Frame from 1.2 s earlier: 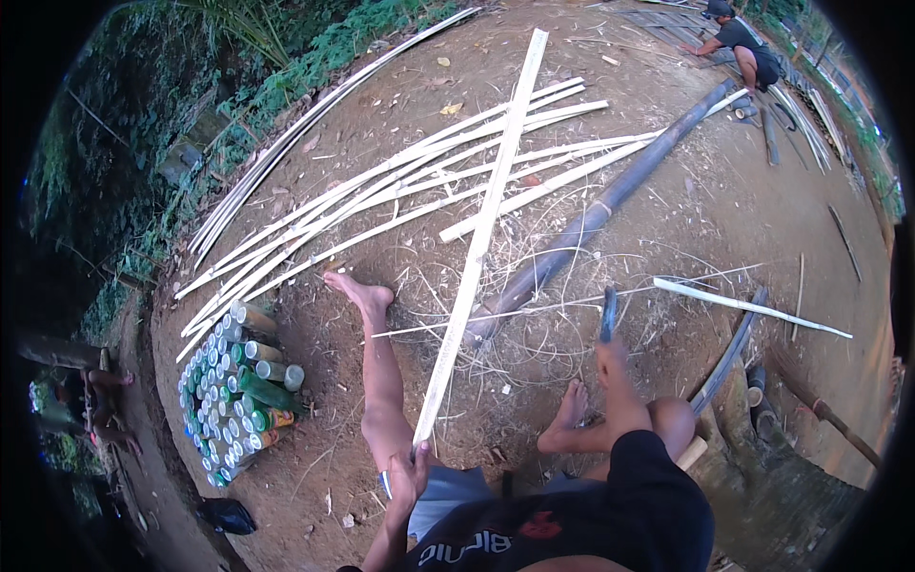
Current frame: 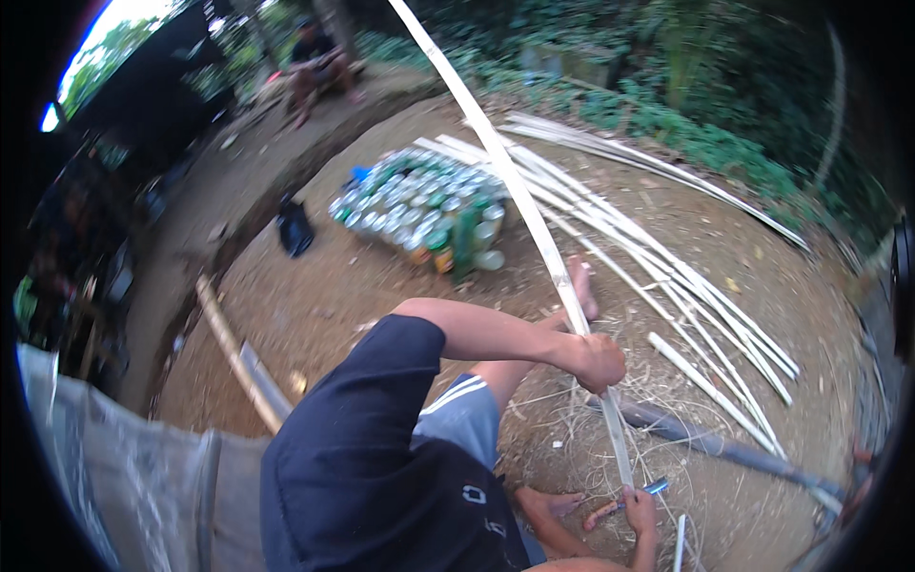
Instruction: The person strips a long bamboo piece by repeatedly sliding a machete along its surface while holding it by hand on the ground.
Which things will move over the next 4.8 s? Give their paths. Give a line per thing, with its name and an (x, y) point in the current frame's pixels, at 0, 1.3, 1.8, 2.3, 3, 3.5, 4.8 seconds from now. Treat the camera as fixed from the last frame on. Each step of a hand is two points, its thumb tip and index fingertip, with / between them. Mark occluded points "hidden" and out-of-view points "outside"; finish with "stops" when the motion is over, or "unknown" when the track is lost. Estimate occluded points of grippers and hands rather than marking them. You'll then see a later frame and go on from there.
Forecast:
long pale bamboo strip: (532, 217) (707, 344) (655, 359) (588, 371) (603, 365) (602, 361) (619, 369)
machete with reddish handle: (629, 499) (629, 499) (629, 499) (636, 494) (630, 498) (647, 479) (553, 406)
left hand: (597, 395)/(597, 377) (552, 395)/(542, 407) (522, 384)/(516, 388) (517, 357)/(510, 360) (534, 332)/(535, 325) (481, 394)/(486, 377) (489, 384)/(479, 396)
right hand: (627, 488)/(626, 499) (667, 357)/(651, 361) (576, 491)/(567, 492) (588, 509)/(585, 518) (583, 513)/(595, 522) (640, 478)/(636, 482) (556, 461)/(560, 459)

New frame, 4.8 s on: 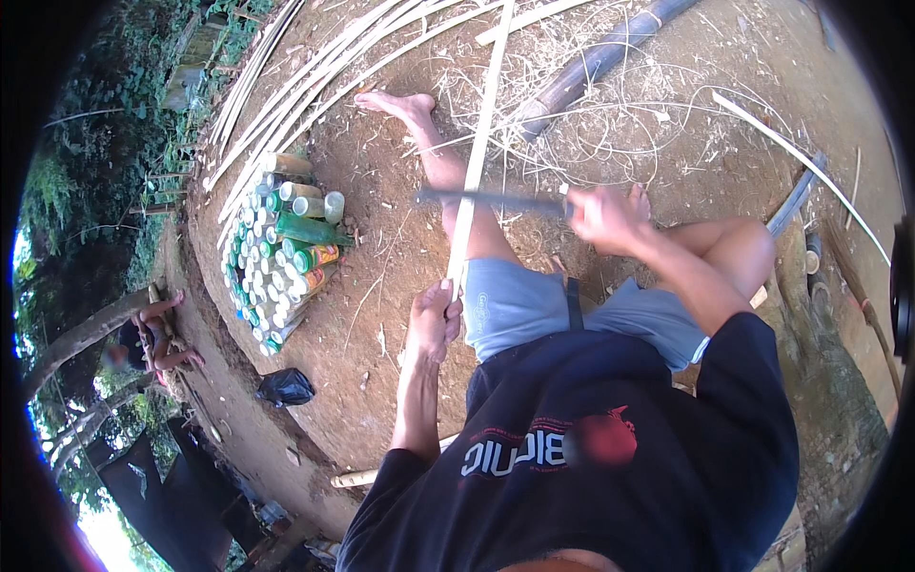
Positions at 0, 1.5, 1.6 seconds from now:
long pale bamboo strip: (489, 100) (479, 143) (478, 146)
left hand: (447, 275)/(458, 291) (469, 294)/(484, 296) (469, 296)/(483, 297)
right hand: (578, 210)/(578, 204) (589, 233)/(603, 233) (587, 243)/(602, 241)

